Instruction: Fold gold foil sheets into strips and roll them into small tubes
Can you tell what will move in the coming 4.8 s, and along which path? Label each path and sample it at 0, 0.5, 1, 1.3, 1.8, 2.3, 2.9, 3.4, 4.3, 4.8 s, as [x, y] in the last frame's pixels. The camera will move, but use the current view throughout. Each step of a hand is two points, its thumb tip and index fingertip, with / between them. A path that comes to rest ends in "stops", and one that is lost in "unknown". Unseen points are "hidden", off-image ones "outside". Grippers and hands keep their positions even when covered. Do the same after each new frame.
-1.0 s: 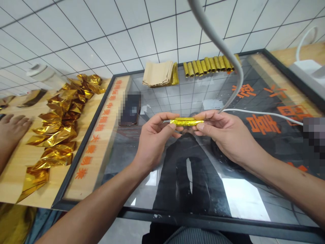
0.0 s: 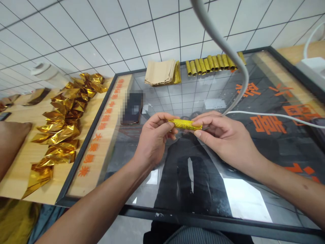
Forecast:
gold foil tube: [186, 124] [189, 121] [187, 122] [189, 121] [196, 129] [199, 125] [197, 129] stops
left hand: [178, 123]/[174, 120] [186, 123]/[182, 116] [183, 122]/[180, 118] [188, 126]/[184, 118] [192, 133]/[190, 123] [189, 127]/[181, 129] [188, 128]/[181, 129] [189, 130]/[185, 131] [188, 129]/[183, 125] [191, 129]/[189, 126]
right hand: [194, 131]/[193, 127] [199, 123]/[198, 118] [194, 127]/[195, 120] [197, 126]/[197, 119] [192, 133]/[193, 129] [195, 129]/[193, 122] [194, 134]/[187, 127] [193, 128]/[188, 128] [193, 131]/[186, 124] [191, 134]/[187, 123]

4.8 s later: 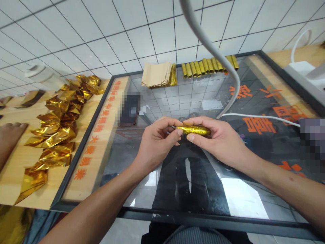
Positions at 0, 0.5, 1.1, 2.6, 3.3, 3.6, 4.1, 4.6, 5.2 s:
left hand: [186, 130]/[185, 126] [186, 134]/[186, 129] [188, 133]/[185, 128] [185, 132]/[186, 133] [186, 130]/[184, 129] [186, 129]/[184, 130] [186, 128]/[184, 127] [187, 135]/[184, 124] [181, 131]/[181, 133]
right hand: [186, 135]/[183, 124] [188, 132]/[184, 127] [188, 134]/[184, 128] [189, 134]/[182, 130] [188, 131]/[188, 119] [189, 129]/[188, 121] [189, 130]/[187, 125] [187, 136]/[193, 133] [187, 136]/[185, 126]

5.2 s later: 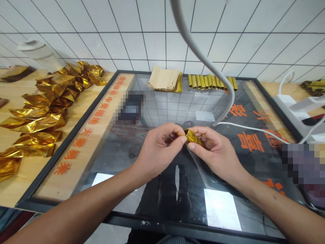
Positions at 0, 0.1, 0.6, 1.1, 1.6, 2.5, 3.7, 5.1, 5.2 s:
right hand: [188, 144]/[188, 133] [188, 143]/[188, 133] [188, 144]/[186, 133] [188, 144]/[184, 133] [188, 145]/[183, 137] [190, 141]/[188, 141] [194, 144]/[190, 147] [190, 145]/[187, 144] [189, 147]/[186, 143]

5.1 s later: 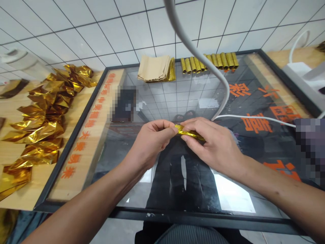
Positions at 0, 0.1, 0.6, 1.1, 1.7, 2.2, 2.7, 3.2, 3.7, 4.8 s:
left hand: [180, 129]/[175, 134] [181, 129]/[175, 135] [183, 131]/[178, 134] [180, 130]/[178, 135] [177, 129]/[179, 128] [170, 128]/[176, 133] [173, 128]/[179, 135] [174, 130]/[182, 137] [175, 131]/[182, 134] [186, 129]/[181, 124]

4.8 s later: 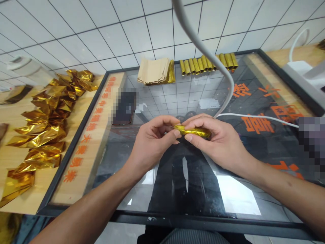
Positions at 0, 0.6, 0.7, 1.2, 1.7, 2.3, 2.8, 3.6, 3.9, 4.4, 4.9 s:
gold foil tube: [192, 131] [192, 130] [192, 130] [192, 133] [190, 128] [192, 130] [192, 131] [183, 129] [180, 130] [183, 130] [184, 131]
left hand: [186, 132]/[181, 126] [185, 133]/[176, 120] [185, 133]/[176, 122] [186, 135]/[187, 128] [185, 134]/[186, 128] [186, 136]/[186, 128] [184, 134]/[186, 135] [180, 130]/[181, 136] [181, 130]/[182, 135] stops
right hand: [186, 135]/[184, 132] [187, 133]/[186, 129] [186, 133]/[185, 129] [185, 135]/[184, 131] [188, 131]/[186, 128] [189, 132]/[187, 134] [189, 131]/[187, 134] [186, 132]/[186, 128] [185, 134]/[185, 125] [185, 135]/[184, 124] [184, 135]/[182, 127]

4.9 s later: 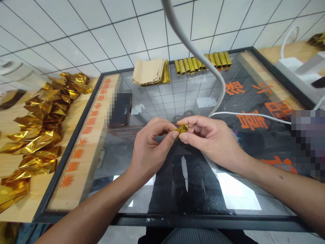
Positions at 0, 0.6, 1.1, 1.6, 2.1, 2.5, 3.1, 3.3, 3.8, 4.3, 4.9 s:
gold foil tube: [179, 131] [179, 132] [178, 134] [177, 132] [175, 130] [178, 131] [173, 127] [175, 125] [176, 125] [180, 123] [181, 125]
left hand: [181, 131]/[179, 135] [182, 130]/[182, 136] [179, 131]/[177, 139] [179, 129]/[182, 131] [178, 134]/[183, 125] [178, 136]/[185, 124] [180, 132]/[181, 117] [181, 133]/[176, 112] [175, 125]/[161, 119] [170, 124]/[166, 123] [172, 124]/[168, 125]
right hand: [179, 135]/[177, 127] [179, 136]/[176, 130] [179, 139]/[174, 132] [179, 138]/[176, 126] [178, 135]/[184, 129] [179, 138]/[182, 129] [178, 139]/[180, 129] [180, 137]/[181, 131] [184, 134]/[180, 127] [186, 131]/[180, 124] [185, 130]/[181, 125]

